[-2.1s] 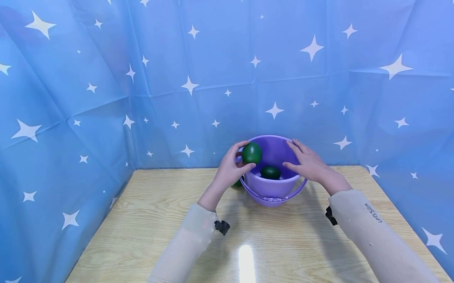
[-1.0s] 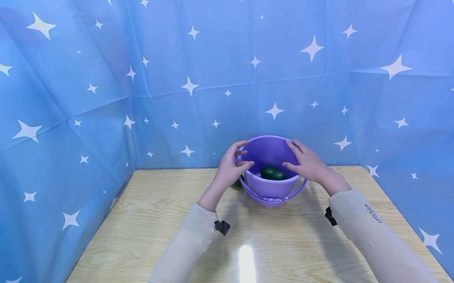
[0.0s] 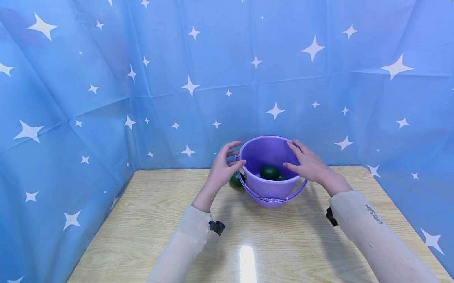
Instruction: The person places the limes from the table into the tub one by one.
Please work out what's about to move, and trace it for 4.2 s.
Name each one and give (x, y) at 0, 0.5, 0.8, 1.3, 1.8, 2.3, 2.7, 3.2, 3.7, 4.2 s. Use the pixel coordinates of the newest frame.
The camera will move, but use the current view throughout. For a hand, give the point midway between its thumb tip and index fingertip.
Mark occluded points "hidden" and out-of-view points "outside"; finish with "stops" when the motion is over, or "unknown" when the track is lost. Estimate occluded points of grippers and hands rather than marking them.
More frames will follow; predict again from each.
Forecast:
left hand: (248, 152) (244, 153) (241, 154) (239, 157) (236, 158) (235, 160) (235, 162) (234, 164) (236, 166) (237, 169)

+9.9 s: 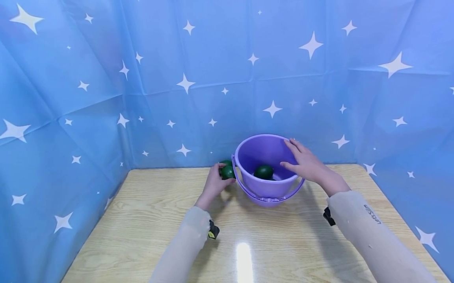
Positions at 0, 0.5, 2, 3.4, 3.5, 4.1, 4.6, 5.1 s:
green lime: (228, 172) (227, 172) (224, 170) (223, 168) (223, 167) (222, 165) stops
left hand: (236, 172) (234, 172) (231, 171) (230, 167) (230, 166) (229, 164) stops

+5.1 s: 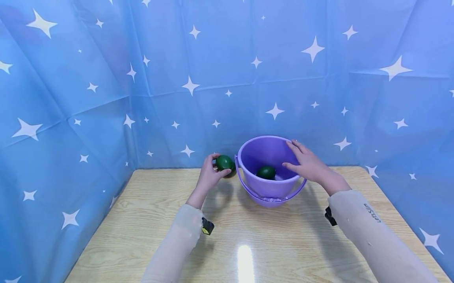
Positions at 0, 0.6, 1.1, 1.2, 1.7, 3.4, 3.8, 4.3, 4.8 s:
green lime: (223, 164) (224, 162) (224, 161) (224, 160) (225, 159) (226, 157) stops

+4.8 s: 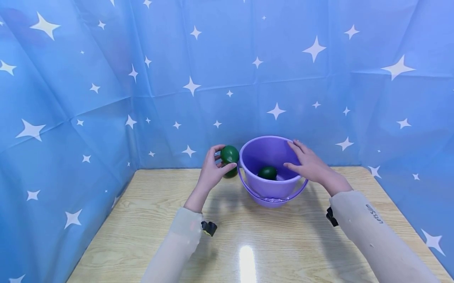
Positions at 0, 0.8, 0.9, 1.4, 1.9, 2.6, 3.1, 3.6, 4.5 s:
green lime: (230, 155) (232, 155) (232, 155) (234, 154) (236, 153) (238, 153) (241, 153) (243, 154) (246, 155)

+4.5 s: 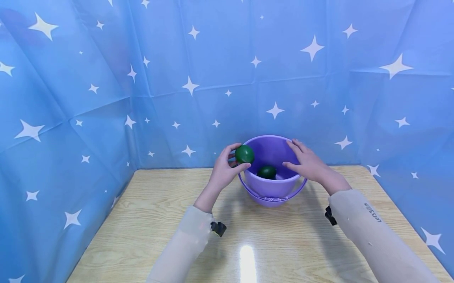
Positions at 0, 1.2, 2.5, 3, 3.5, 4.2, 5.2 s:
left hand: (251, 154) (252, 154) (242, 153) (238, 155) (235, 156) (231, 158) (225, 163)

